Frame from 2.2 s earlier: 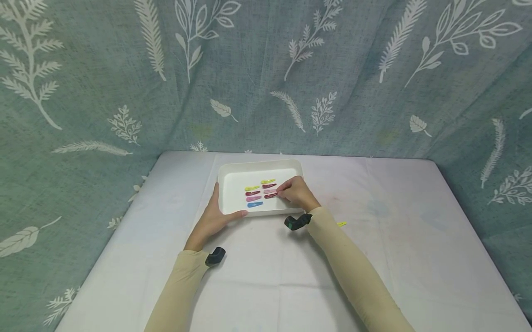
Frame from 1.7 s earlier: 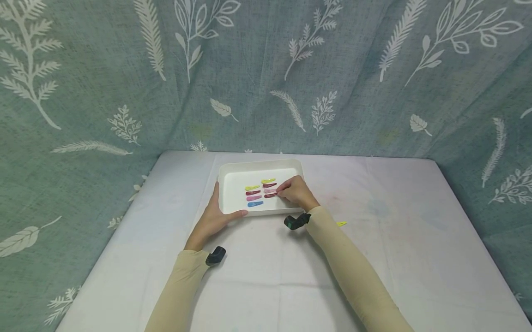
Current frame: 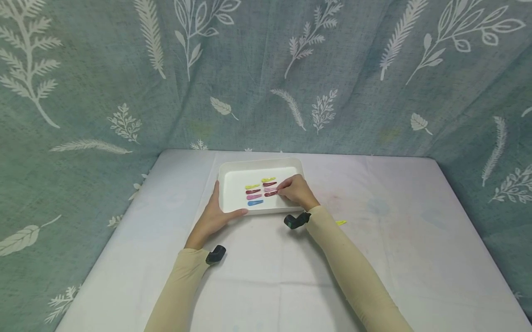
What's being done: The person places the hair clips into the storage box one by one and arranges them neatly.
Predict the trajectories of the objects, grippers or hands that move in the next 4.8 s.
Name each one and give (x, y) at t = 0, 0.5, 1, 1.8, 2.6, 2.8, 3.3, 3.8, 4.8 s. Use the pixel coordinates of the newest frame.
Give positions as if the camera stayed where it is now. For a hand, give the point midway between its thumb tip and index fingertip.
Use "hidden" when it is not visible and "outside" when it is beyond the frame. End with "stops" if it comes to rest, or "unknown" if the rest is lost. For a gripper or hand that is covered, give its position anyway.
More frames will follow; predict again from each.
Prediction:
right hand: (268, 192) (268, 189) (275, 176) (312, 182) (334, 206) (334, 212) (334, 218) stops

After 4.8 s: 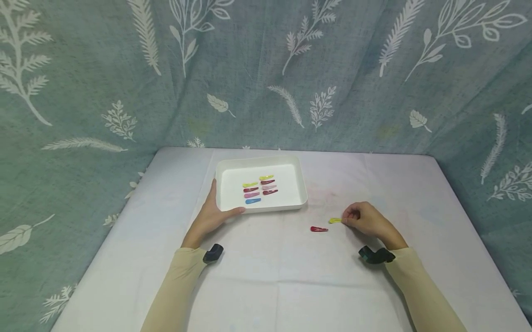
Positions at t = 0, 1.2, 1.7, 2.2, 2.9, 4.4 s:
yellow hair clip: (335, 220) (339, 215) (336, 208) (327, 201) (309, 192) (277, 188)
right hand: (333, 220) (334, 211) (332, 205) (324, 199) (307, 191) (274, 186)

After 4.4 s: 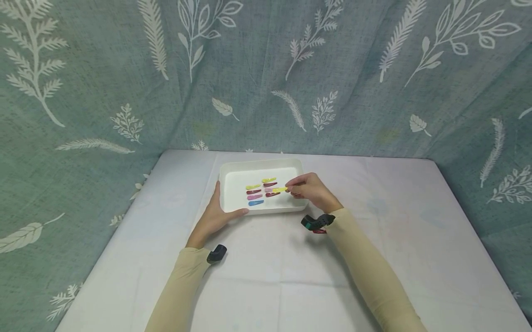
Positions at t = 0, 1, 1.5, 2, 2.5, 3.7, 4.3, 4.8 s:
yellow hair clip: (280, 190) (274, 197) stops
right hand: (277, 188) (271, 194) (270, 195) (271, 197) (271, 197) (272, 197) (271, 195) (278, 186)

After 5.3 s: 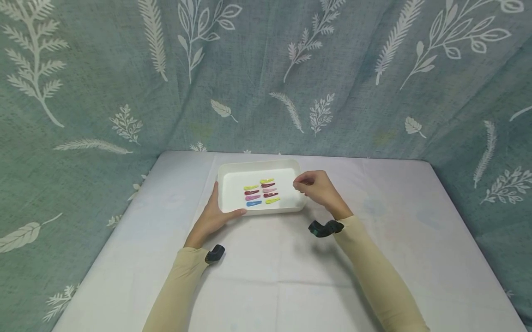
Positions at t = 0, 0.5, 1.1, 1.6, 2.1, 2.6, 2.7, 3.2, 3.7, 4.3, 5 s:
right hand: (284, 184) (299, 188) (318, 203) (321, 213) (321, 223) (318, 229) (318, 230) (317, 232) (317, 233) (315, 231) (315, 218)

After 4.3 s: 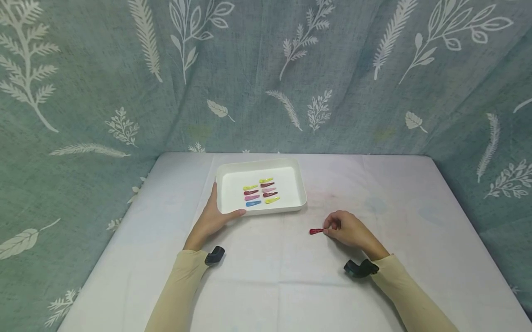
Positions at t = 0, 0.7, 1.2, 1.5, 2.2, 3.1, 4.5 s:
red hair clip: (317, 231) (318, 221) (303, 195) (293, 185) (276, 173) (259, 170) (250, 182)
right hand: (314, 230) (315, 217) (300, 194) (291, 184) (273, 172) (256, 170) (246, 181)

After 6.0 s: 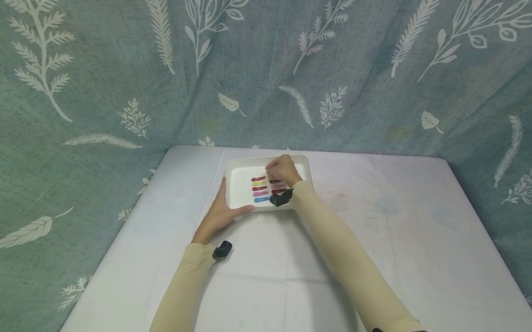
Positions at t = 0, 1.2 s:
right hand: (257, 171) (296, 149)

